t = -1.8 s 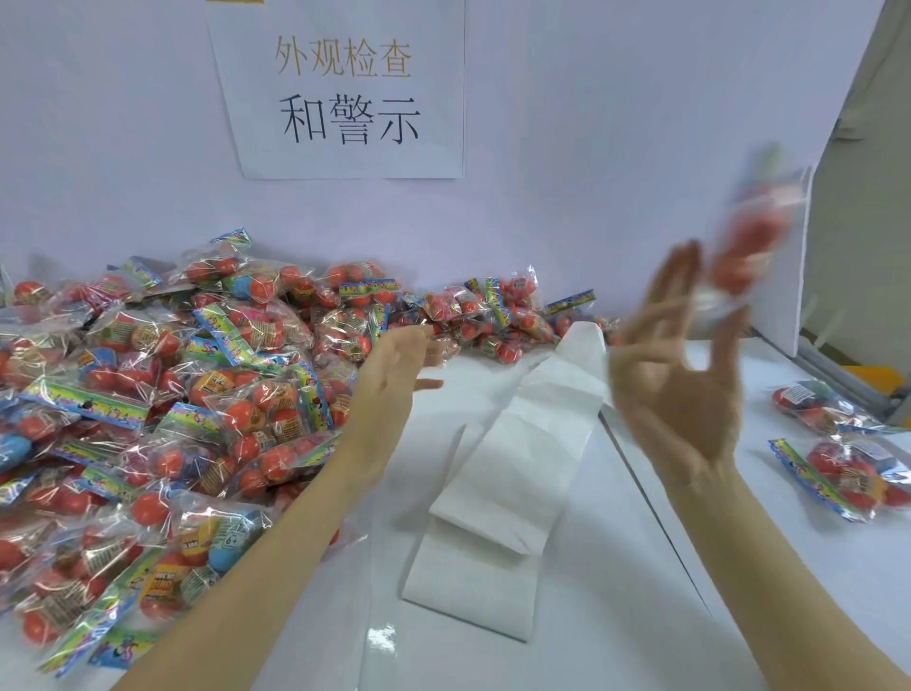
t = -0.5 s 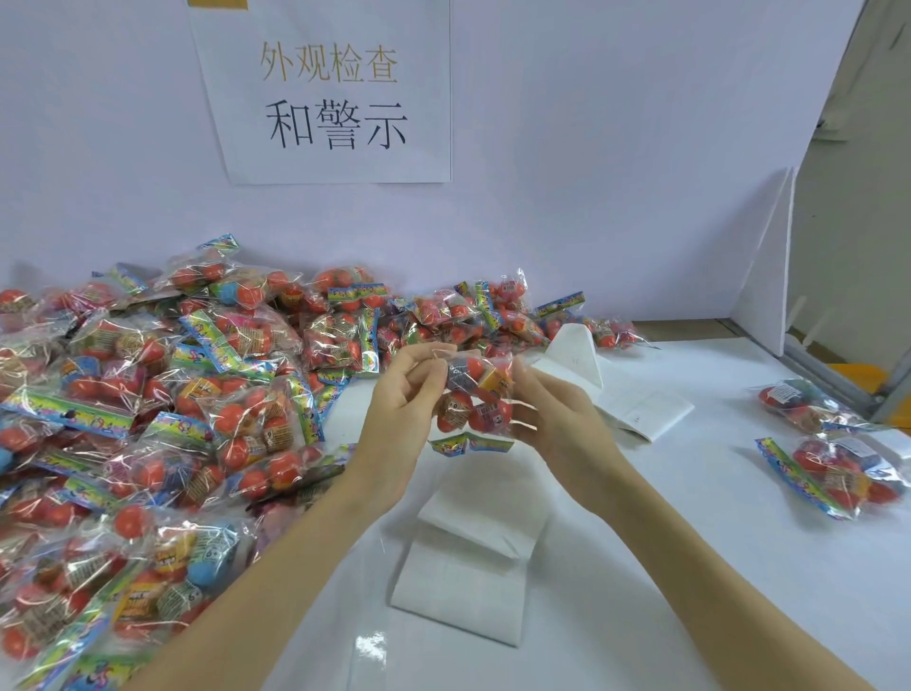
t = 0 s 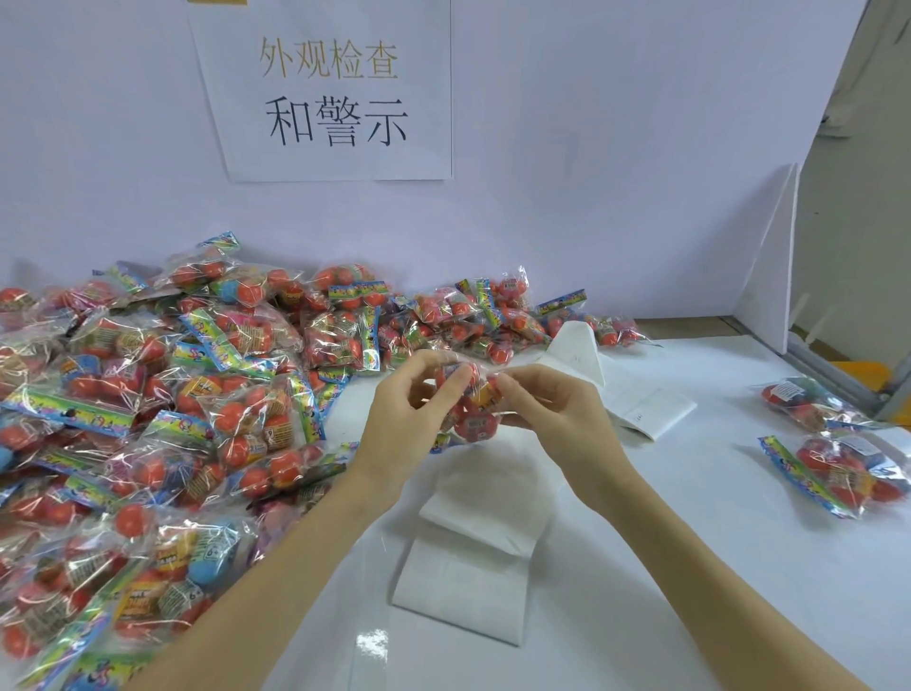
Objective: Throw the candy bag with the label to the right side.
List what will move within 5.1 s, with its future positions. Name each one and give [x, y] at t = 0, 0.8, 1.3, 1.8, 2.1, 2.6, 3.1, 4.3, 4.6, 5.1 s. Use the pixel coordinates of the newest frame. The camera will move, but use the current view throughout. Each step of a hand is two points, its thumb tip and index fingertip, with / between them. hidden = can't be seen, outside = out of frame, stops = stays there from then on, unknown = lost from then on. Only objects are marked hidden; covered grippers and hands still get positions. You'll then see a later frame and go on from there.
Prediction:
clear bag of red candy eggs: [470, 400] [468, 411] [477, 411] [465, 408] [470, 406] [473, 407] [496, 397] stops
left hand: [465, 367]/[466, 366] [455, 361]/[468, 366] [460, 366]/[471, 365] [452, 365]/[453, 366] [453, 363]/[445, 369] [432, 347]/[457, 371] [448, 374]/[465, 365] [442, 386]/[448, 386] [441, 389]/[446, 389] [449, 388]/[458, 391]
right hand: [501, 378]/[489, 380] [507, 394]/[499, 373] [513, 394]/[485, 376] [513, 384]/[502, 378] [516, 383]/[508, 381] [510, 385]/[500, 396] [530, 370]/[518, 380] [487, 393]/[502, 372] [494, 393]/[502, 374] [499, 391]/[508, 369]

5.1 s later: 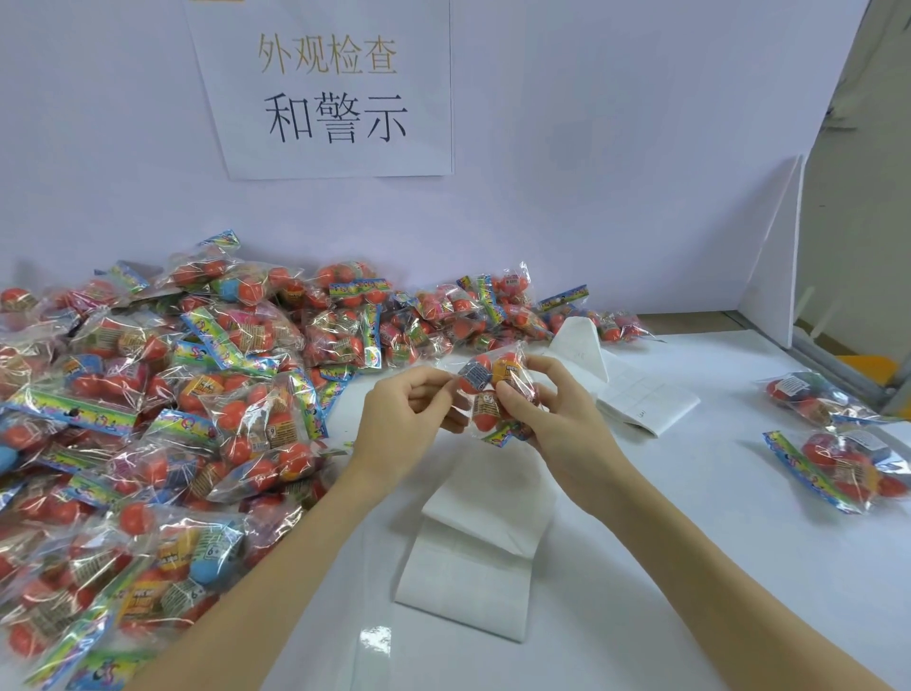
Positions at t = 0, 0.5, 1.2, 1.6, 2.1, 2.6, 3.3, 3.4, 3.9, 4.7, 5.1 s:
clear bag of red candy eggs: [497, 390] [498, 387] [497, 388] [478, 401] [478, 400] [491, 414] [489, 414] [481, 387] [479, 413] [466, 419] [487, 399]
left hand: [450, 384]/[460, 388] [444, 390]/[453, 381] [449, 376]/[463, 378] [448, 365]/[438, 384] [444, 365]/[455, 361] [463, 368]/[458, 396] [466, 381]/[473, 386] [449, 374]/[457, 384] [456, 374]/[465, 388] [456, 366]/[455, 383] [453, 355]/[463, 365]
right hand: [501, 387]/[509, 365] [502, 382]/[509, 363] [497, 382]/[526, 362] [478, 393]/[483, 398] [493, 380]/[492, 376] [516, 361]/[528, 402] [523, 355]/[507, 369] [531, 345]/[506, 361] [509, 375]/[488, 394] [500, 374]/[477, 401] [535, 356]/[518, 423]

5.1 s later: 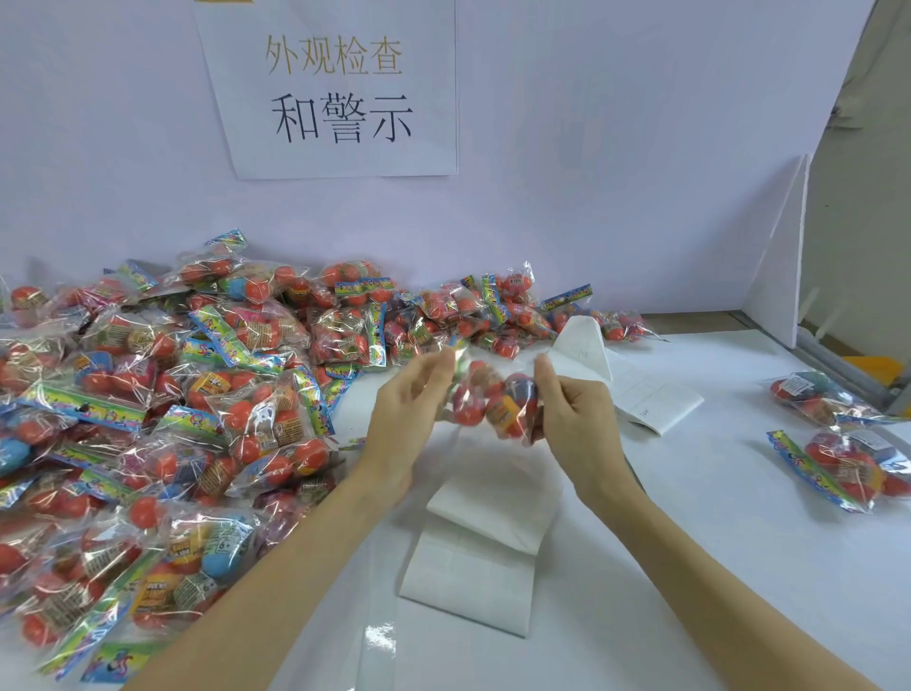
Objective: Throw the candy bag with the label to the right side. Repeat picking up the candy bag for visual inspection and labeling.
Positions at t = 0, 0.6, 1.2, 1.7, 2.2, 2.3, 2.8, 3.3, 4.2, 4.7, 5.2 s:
clear bag of red candy eggs: [491, 398] [433, 382] [438, 384] [434, 385] [430, 387] [431, 386] [430, 386] [437, 383] [454, 372] [464, 378] [462, 375]
long white label sheet strip: [500, 486] [500, 486] [501, 439] [498, 416] [490, 414] [490, 413] [489, 416] [492, 420] [493, 467] stops
small white warning sticker: hidden hidden hidden hidden hidden hidden hidden [484, 373] [509, 371] [490, 401] [490, 403]
left hand: [458, 353]/[467, 364] [435, 364]/[431, 358] [469, 384]/[478, 390] [467, 380]/[453, 407] [469, 373]/[481, 391] [468, 373]/[479, 391] [468, 376]/[476, 402] [468, 376]/[475, 400] [455, 367]/[438, 314] [472, 381]/[459, 322] [478, 384]/[457, 323]
right hand: [539, 355]/[522, 422] [464, 529]/[475, 392] [508, 402]/[498, 401] [518, 388]/[526, 377] [507, 384]/[510, 370] [512, 380]/[515, 375] [517, 386]/[503, 367] [519, 389]/[505, 374] [519, 367]/[520, 316] [502, 391]/[504, 345] [500, 391]/[502, 346]

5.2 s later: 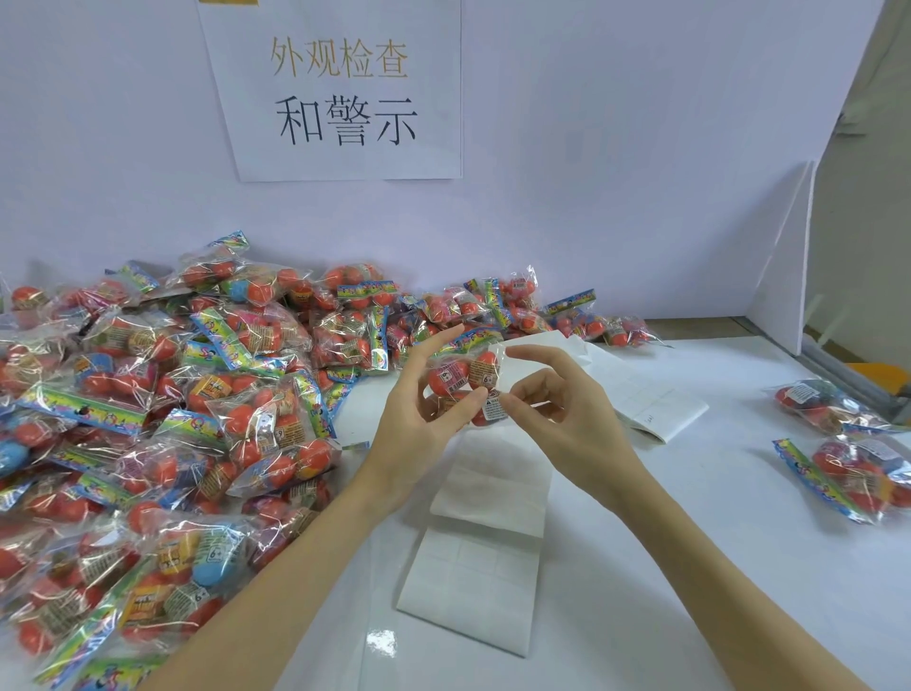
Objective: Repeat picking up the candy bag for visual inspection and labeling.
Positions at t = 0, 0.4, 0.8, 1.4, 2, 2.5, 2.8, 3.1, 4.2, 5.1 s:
clear bag of red candy eggs: [465, 380] [464, 378] [466, 374] [475, 368] [879, 246] hidden hidden hidden hidden hidden
clear bag of red candy eggs: [347, 338] [347, 338] [347, 338] [347, 338] [347, 338] [347, 338] [347, 338] [369, 363] [493, 400] [497, 420]
left hand: [482, 390]/[461, 328] [498, 395]/[461, 326] [496, 397]/[436, 310] [485, 388]/[437, 323] [440, 361]/[442, 347] [396, 394]/[380, 366] [387, 391]/[345, 328] [394, 395]/[373, 377] [468, 369]/[486, 376] [459, 376]/[481, 403]
right hand: [504, 397]/[507, 352] [502, 399]/[511, 354] [497, 389]/[494, 404] [509, 378]/[484, 390] [669, 295]/[627, 260] [559, 350]/[534, 338] [554, 358]/[531, 348] [551, 361]/[530, 351] [520, 371]/[501, 368] [512, 374]/[507, 393]

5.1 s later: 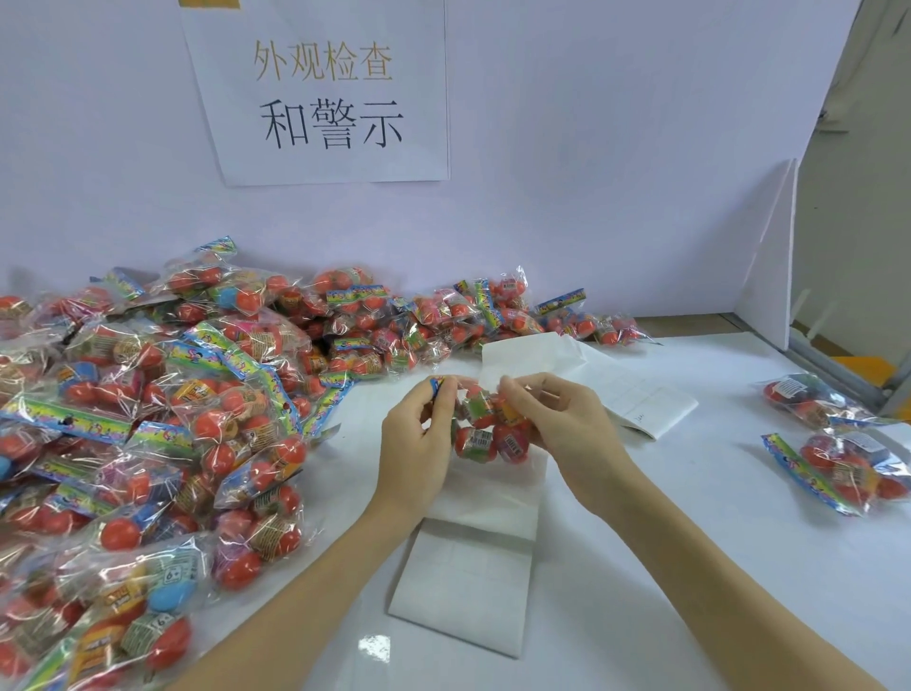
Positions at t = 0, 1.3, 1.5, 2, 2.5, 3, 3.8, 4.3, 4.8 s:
clear bag of red candy eggs: [484, 422] [475, 427] [484, 425] [493, 444] [490, 435] [497, 431] [489, 420] [463, 408] [499, 394]
left hand: [449, 378]/[471, 404] [448, 367]/[457, 381] [446, 364]/[459, 382] [467, 389]/[481, 387] [455, 382]/[462, 393] [459, 385]/[463, 394] [441, 357]/[436, 359] [434, 364]/[447, 386] [465, 385]/[453, 348]
right hand: [502, 375]/[497, 394] [510, 370]/[480, 390] [523, 358]/[492, 402] [515, 367]/[492, 384] [499, 388]/[496, 399] [510, 373]/[500, 380] [503, 384]/[487, 392] [503, 385]/[505, 388] [514, 373]/[501, 375]

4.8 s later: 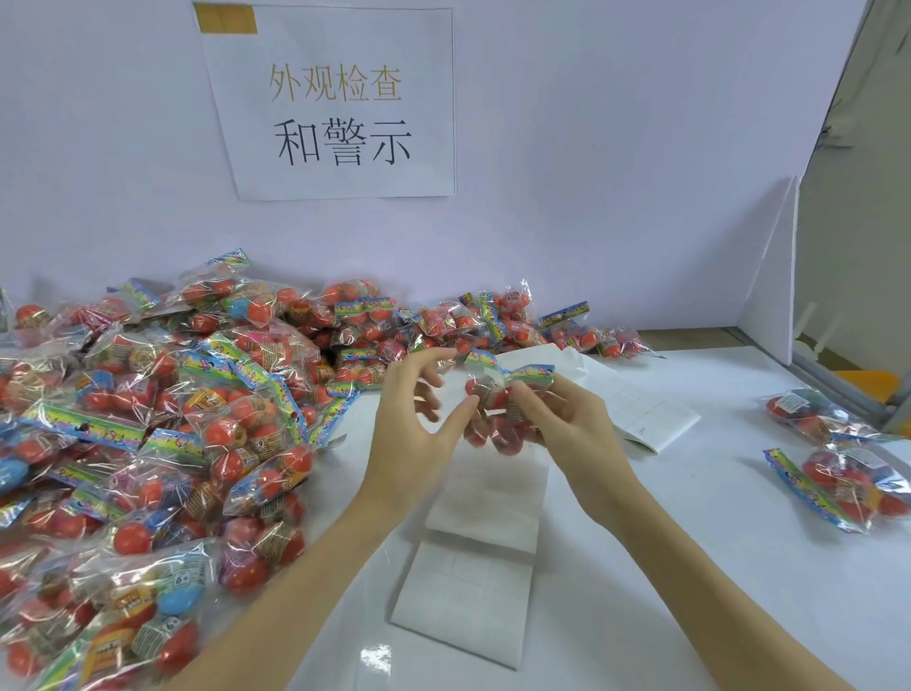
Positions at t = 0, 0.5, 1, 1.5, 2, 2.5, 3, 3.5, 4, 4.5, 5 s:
clear bag of red candy eggs: [501, 406] [484, 417] [472, 415] [472, 407] [471, 378] [452, 399] [444, 382] [428, 360] [451, 375] [452, 381] [427, 368]
long white label sheet strip: [488, 497] [488, 497] [488, 497] [488, 497] [488, 497] [488, 497] [488, 497] [490, 471] [495, 435] [488, 445] [490, 465]
small white warning sticker: hidden hidden hidden hidden hidden hidden hidden hidden hidden [488, 418] [543, 361]
left hand: [468, 396]/[456, 361] [446, 387]/[452, 395] [453, 387]/[457, 383] [446, 380]/[448, 383] [422, 383]/[433, 370] [462, 387]/[463, 380] [441, 379]/[420, 348] [423, 392]/[457, 395] [470, 408]/[475, 416] [465, 392]/[487, 419] [425, 365]/[458, 377]
right hand: [516, 385]/[504, 387] [520, 377]/[492, 386] [509, 390]/[492, 411] [520, 375]/[489, 393] [489, 409]/[473, 430] [529, 419]/[489, 377] [505, 401]/[499, 404] [483, 471]/[483, 454] [501, 413]/[502, 404] [497, 417]/[494, 410] [553, 370]/[551, 365]

